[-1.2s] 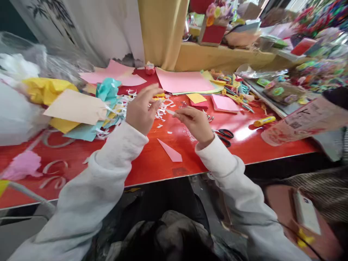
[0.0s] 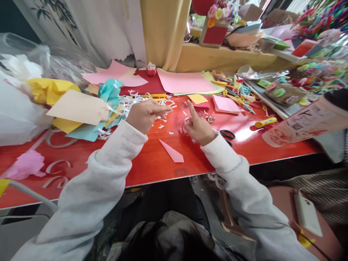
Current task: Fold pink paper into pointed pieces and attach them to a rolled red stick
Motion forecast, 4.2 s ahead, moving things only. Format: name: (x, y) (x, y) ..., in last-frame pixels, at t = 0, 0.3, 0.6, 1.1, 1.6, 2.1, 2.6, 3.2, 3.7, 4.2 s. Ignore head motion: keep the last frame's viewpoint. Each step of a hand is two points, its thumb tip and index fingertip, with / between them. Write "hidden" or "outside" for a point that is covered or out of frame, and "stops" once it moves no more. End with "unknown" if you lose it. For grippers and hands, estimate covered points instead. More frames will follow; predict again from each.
folded pointed pink paper piece: (173, 153) (173, 153) (169, 146) (173, 148) (173, 148) (175, 148) (176, 147) stops
small piece of double-sided tape: (170, 109) (167, 103) (163, 107) (180, 130) (179, 140) (178, 143) (179, 142) hidden hidden hidden
left hand: (161, 109)/(173, 112) (164, 108)/(168, 105) (167, 109)/(163, 108) (173, 133)/(180, 130) (169, 128)/(171, 126) (173, 153)/(172, 143) (174, 150)/(174, 151) (171, 149)/(175, 144) (172, 148)/(176, 147) (176, 145)/(176, 146)
right hand: (189, 126)/(187, 103) (173, 146)/(170, 132) (177, 151)/(170, 145) (183, 137)/(180, 134) (181, 139)/(184, 143) (180, 140)/(183, 144) (181, 141)/(184, 143) (180, 145)/(183, 146) stops

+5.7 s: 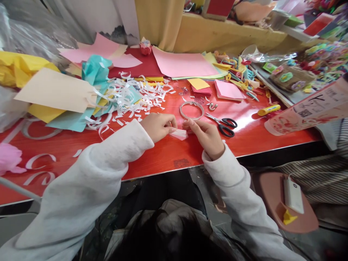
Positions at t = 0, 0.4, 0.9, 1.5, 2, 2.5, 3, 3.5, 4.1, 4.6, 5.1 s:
folded pointed pink paper piece: (179, 134) (181, 136) (181, 136) (171, 129) (171, 129) (171, 129) (171, 129) (171, 129) (171, 129) (171, 129) (173, 125)
thin tape roll: (191, 111) (191, 111) (191, 111) (188, 106) (179, 116) (180, 108) hidden hidden hidden hidden (197, 112)
small piece of double-sided tape: hidden hidden hidden hidden (175, 111) (163, 97) (178, 114) (178, 109) (178, 111) (181, 115) (179, 121)
left hand: (174, 129)/(174, 130) (177, 130)/(177, 131) (177, 133)/(176, 132) (171, 116)/(168, 115) (174, 110)/(171, 108) (165, 98)/(168, 79) (178, 112)/(174, 115) (177, 108)/(178, 111) (176, 111)/(179, 110) (171, 116)/(175, 101) (173, 127)/(173, 124)
right hand: (189, 120)/(185, 126) (180, 131)/(184, 135) (184, 127)/(183, 134) (190, 112)/(191, 114) (178, 121)/(176, 115) (182, 110)/(176, 111) (179, 116)/(177, 120) (196, 104)/(188, 103) (185, 112)/(184, 108) (184, 115)/(187, 119) (181, 126)/(183, 127)

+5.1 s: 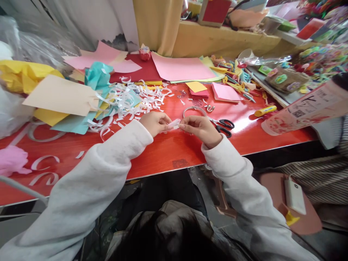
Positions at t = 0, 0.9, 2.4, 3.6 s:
folded pointed pink paper piece: (172, 126) (173, 123) (173, 125) (177, 114)
left hand: (172, 128)/(172, 126) (174, 122)/(175, 120) (175, 124)/(177, 123) (165, 107)/(165, 104)
right hand: (179, 127)/(181, 128) (180, 123)/(183, 125) (179, 124)/(189, 123) (185, 118)/(189, 119)

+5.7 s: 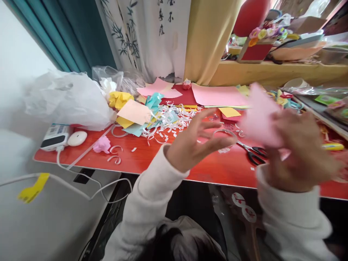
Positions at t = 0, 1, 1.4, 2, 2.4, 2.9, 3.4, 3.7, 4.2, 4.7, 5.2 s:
pink square paper sheet: (262, 118) (197, 112) (205, 114) (198, 125) (198, 127) (197, 129) (201, 127) (202, 125) (202, 124) (198, 118) (199, 114)
left hand: (231, 141)/(222, 121) (187, 112)/(193, 103) (198, 127)/(203, 114) (199, 118)/(194, 111) (199, 120)/(194, 118) (198, 117)/(190, 121) (203, 121)/(195, 124) (204, 126)/(198, 126) (205, 129)/(202, 127) (203, 122)/(198, 123) (202, 122)/(196, 124)
right hand: (248, 146)/(252, 130) (207, 112)/(206, 112) (210, 110)/(209, 110) (202, 116)/(203, 118) (202, 116)/(202, 120) (200, 117)/(200, 120) (206, 113)/(204, 118) (209, 111)/(206, 117) (210, 110)/(208, 117) (202, 117)/(205, 124) (198, 124)/(200, 128)

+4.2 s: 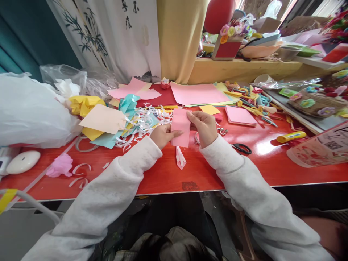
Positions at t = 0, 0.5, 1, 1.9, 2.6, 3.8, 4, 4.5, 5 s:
pink square paper sheet: (181, 128) (177, 122) (177, 116) (179, 144) (183, 148) (204, 118) (195, 125) (186, 122) (183, 129)
left hand: (185, 132)/(182, 130) (182, 125)/(178, 126) (181, 126)/(176, 128) (179, 126)/(174, 131) (183, 129)/(176, 137) (195, 148)/(188, 153) (186, 127)/(183, 124) (177, 125)/(174, 118) (180, 123)/(180, 119)
right hand: (188, 112)/(186, 119) (179, 121)/(185, 127) (177, 128)/(180, 132) (177, 126)/(179, 126) (178, 127)/(184, 132) (213, 94)/(214, 104) (201, 98)/(204, 109) (189, 110)/(195, 118) (188, 110)/(200, 121)

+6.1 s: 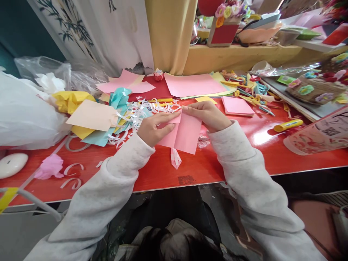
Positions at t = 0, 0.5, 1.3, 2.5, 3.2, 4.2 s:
pink square paper sheet: (182, 131) (179, 134) (178, 137) (182, 135) (179, 136) (171, 130)
left hand: (176, 125)/(181, 113) (179, 123)/(175, 118) (181, 129)/(174, 124) (179, 123)/(166, 135) (180, 125)/(177, 127) (176, 118)/(170, 123)
right hand: (182, 107)/(182, 117) (178, 113)/(178, 117) (176, 117)/(176, 119) (179, 116)/(181, 117) (178, 114)/(178, 114) (173, 117)/(172, 118)

